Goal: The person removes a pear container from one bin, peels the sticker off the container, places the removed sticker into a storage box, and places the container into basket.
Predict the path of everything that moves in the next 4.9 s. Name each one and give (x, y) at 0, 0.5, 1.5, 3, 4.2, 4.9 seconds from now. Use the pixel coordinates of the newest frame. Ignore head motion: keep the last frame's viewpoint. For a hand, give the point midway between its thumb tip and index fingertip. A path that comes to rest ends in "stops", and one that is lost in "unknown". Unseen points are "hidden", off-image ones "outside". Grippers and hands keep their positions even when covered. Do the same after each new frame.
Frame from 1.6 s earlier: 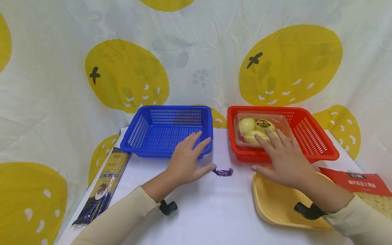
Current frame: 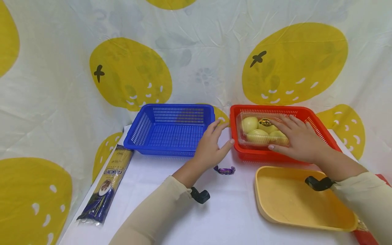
left hand: (236, 132) (242, 129) (247, 134) (247, 137) stops
right hand: (274, 135) (277, 129) (288, 120) (293, 119) (289, 117) unknown

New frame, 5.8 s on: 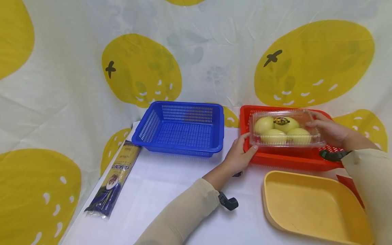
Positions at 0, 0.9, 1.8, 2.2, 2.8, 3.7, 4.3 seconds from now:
clear plastic pear container: (285, 128) (289, 124) (296, 127) (293, 132) (287, 143) (262, 159) (245, 165)
black and gold sticker: (282, 120) (287, 114) (295, 116) (291, 119) (286, 130) (262, 146) (246, 152)
left hand: (259, 139) (260, 134) (253, 135) (248, 137) (235, 146) (216, 159) (200, 166)
right hand: (310, 116) (319, 111) (325, 117) (327, 120) (325, 133) (303, 149) (284, 153)

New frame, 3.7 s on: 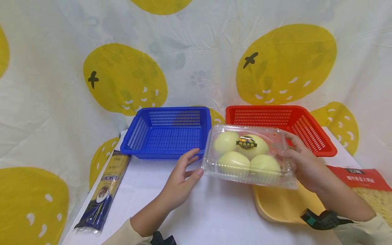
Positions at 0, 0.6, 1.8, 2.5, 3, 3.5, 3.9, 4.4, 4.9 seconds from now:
clear plastic pear container: (248, 155) (233, 162) (192, 178) (175, 187) (165, 189) stops
black and gold sticker: (247, 143) (232, 149) (192, 166) (175, 177) (165, 178) (161, 179) stops
left hand: (205, 159) (191, 168) (154, 185) (137, 197) (130, 200) (130, 199) (131, 199) (132, 198) (132, 196)
right hand: (284, 142) (267, 148) (227, 161) (207, 172) (195, 175) (191, 174) (191, 174) (193, 174) (188, 172)

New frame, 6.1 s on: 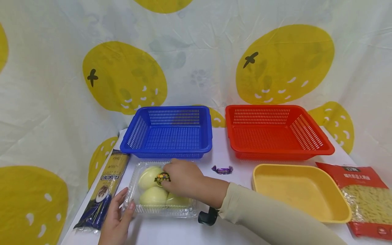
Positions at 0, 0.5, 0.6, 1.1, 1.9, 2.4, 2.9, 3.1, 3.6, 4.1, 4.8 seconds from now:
black and gold sticker: (162, 179) (159, 180) (159, 180) (159, 180) (152, 178) (166, 182) (174, 185) (178, 186) (192, 189) (209, 192) (245, 188)
right hand: (168, 180) (165, 176) (166, 175) (167, 174) (160, 173) (172, 178) (180, 180) (184, 181) (197, 183) (214, 187) (251, 185)

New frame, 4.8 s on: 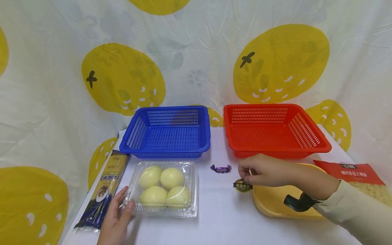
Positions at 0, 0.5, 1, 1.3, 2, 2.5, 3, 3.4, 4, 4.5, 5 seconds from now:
black and gold sticker: (243, 185) (260, 185) (276, 185) (281, 190) stops
left hand: (133, 194) (133, 193) (133, 193) (134, 193) (133, 193) (132, 194) (124, 188) (116, 177) (112, 166) (114, 156) (117, 149)
right hand: (249, 182) (265, 181) (280, 181) (286, 186) (286, 193) (282, 188) (269, 185) (256, 183) (234, 183) (219, 182) (208, 181)

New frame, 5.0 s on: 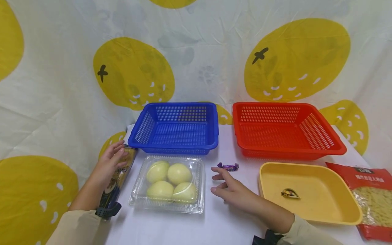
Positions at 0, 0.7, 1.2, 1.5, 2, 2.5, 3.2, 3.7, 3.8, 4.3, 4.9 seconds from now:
clear plastic pear container: (169, 184) (169, 184) (169, 184) (169, 184) (170, 184) (174, 182) (181, 181) (184, 175) (185, 173) (187, 160) (188, 140)
left hand: (126, 144) (132, 141) (135, 139) (135, 138) (136, 138) (136, 138) (136, 137) (134, 138) stops
right hand: (215, 179) (205, 172) (200, 168) (198, 168) (198, 168) (200, 166) (210, 163) (215, 154) (216, 153) (219, 140) (219, 122)

